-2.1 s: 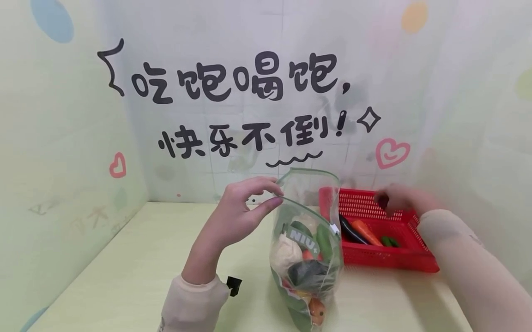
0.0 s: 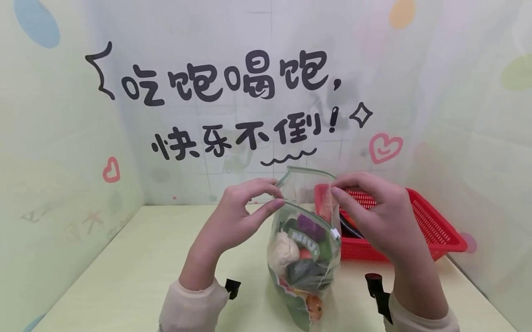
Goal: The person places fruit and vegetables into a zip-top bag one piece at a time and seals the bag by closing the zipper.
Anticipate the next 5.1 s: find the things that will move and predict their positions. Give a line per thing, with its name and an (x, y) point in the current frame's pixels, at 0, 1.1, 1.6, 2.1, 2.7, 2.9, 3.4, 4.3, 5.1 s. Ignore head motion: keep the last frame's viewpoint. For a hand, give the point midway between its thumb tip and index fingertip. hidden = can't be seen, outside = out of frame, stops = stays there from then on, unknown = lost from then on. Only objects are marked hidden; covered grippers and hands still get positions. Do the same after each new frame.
green chili peppers: (381, 235) (381, 235) (392, 233) (399, 232) (359, 157) (337, 147) hidden hidden (280, 239)

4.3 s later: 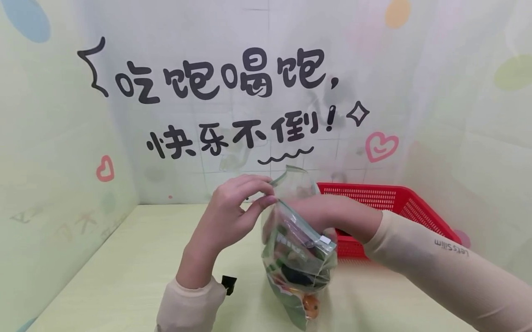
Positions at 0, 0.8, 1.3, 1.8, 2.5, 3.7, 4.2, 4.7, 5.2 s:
orange carrot: (360, 225) (360, 225) (358, 219) (357, 215) (400, 158) (316, 243) (316, 249) stops
left hand: (266, 201) (267, 201) (268, 201) (266, 201) (272, 200) (272, 206) (267, 202) (275, 210) (259, 192)
right hand: (266, 242) (336, 187) unknown

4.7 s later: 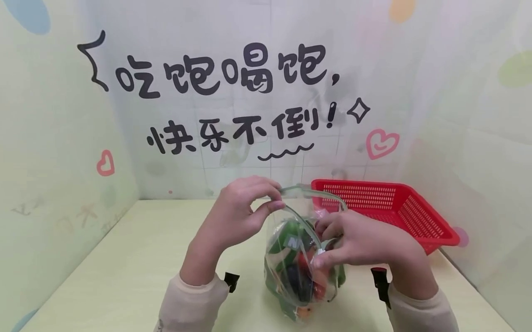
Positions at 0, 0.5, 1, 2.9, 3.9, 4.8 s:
clear zip-top bag with green print: (304, 254) (302, 241) (302, 243) (302, 242) (306, 243) (304, 248)
long dark eggplant: hidden hidden hidden (348, 220) (345, 198) (324, 218)
left hand: (275, 206) (260, 188) (262, 191) (266, 194) (274, 196) (280, 205)
right hand: (312, 261) (325, 213) (321, 216) (342, 230) (354, 178) (312, 200)

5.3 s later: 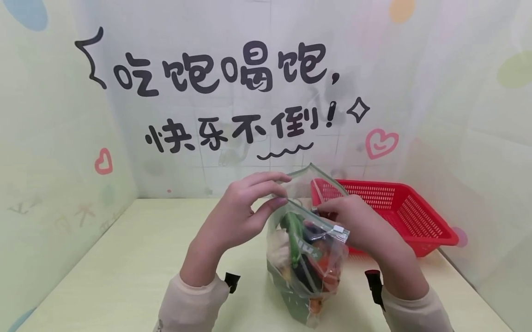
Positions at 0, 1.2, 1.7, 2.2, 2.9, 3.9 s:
clear zip-top bag with green print: (305, 249) (310, 249) (310, 244) (305, 246) (282, 249) (276, 241)
long dark eggplant: (317, 230) (321, 231) hidden hidden (301, 225) (301, 225)
left hand: (278, 202) (285, 203) (271, 197) (270, 214) (271, 246) (215, 177)
right hand: (301, 222) (305, 230) (350, 191) (298, 259) (325, 209) (326, 193)

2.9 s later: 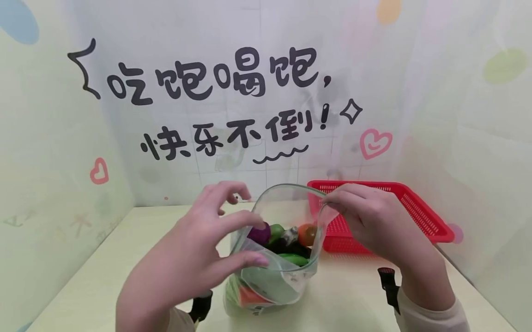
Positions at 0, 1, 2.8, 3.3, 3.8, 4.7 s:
clear zip-top bag with green print: (276, 253) (271, 245) (269, 250) (271, 252) (271, 240) (272, 239)
left hand: (261, 250) (208, 183) unknown
right hand: (317, 211) (318, 195) (327, 202) (320, 190) (300, 191) (275, 266)

